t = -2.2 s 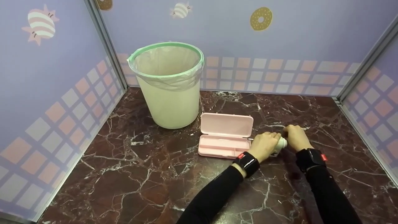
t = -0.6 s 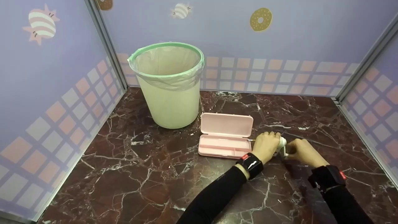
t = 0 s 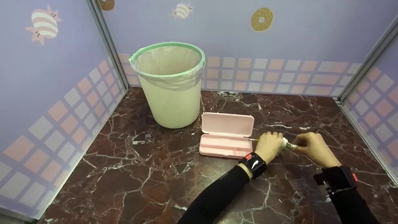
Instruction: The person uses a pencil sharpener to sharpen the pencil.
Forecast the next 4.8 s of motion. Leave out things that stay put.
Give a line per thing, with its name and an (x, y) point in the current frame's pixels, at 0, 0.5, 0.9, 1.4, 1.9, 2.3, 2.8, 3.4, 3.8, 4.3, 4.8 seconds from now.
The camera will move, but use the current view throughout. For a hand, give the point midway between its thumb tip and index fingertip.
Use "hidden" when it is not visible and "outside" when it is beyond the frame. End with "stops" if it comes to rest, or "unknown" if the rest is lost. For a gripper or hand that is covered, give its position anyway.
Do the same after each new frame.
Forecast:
right hand: (290, 147) (290, 136) (289, 130) (285, 129) (283, 134) (282, 138) (282, 150) (286, 154) (287, 154) (289, 149) (291, 140)

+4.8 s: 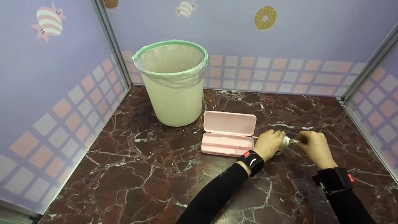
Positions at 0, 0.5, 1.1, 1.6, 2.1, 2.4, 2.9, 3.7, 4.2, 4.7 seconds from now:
right hand: (293, 140) (292, 132) (291, 128) (289, 129) (284, 136) (285, 143) (288, 153) (295, 139) (292, 129) (288, 127)

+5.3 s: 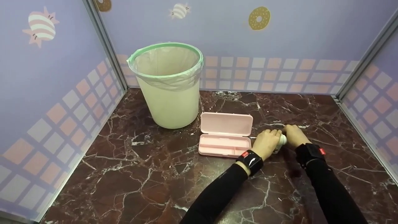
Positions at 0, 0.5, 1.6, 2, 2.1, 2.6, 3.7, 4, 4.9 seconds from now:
right hand: (280, 136) (280, 144) (289, 147) (290, 140) (289, 139) (289, 133) (281, 134) (282, 138) (284, 151)

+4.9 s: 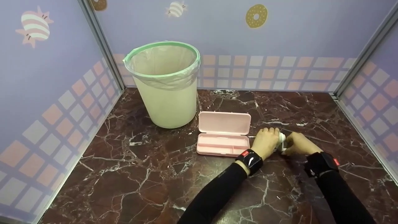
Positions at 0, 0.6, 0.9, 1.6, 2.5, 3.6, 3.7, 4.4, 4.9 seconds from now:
right hand: (282, 150) (288, 141) (287, 132) (282, 125) unknown

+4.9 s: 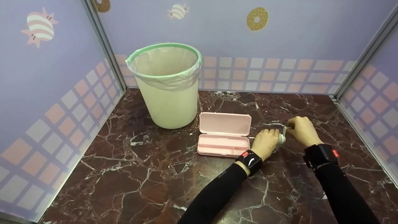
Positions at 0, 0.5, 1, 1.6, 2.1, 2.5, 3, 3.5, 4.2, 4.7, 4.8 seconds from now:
right hand: (283, 127) (280, 126) (279, 133) (280, 138) (280, 146) (282, 150) (283, 151) (287, 142) (286, 128) (281, 126) (280, 128)

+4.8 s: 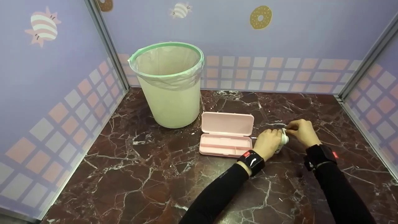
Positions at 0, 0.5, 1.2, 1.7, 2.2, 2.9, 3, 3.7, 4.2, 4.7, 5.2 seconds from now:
right hand: (283, 128) (283, 137) (284, 149) (288, 151) (291, 147) (290, 132) (290, 131) (286, 126) (281, 132) (282, 142) (284, 148)

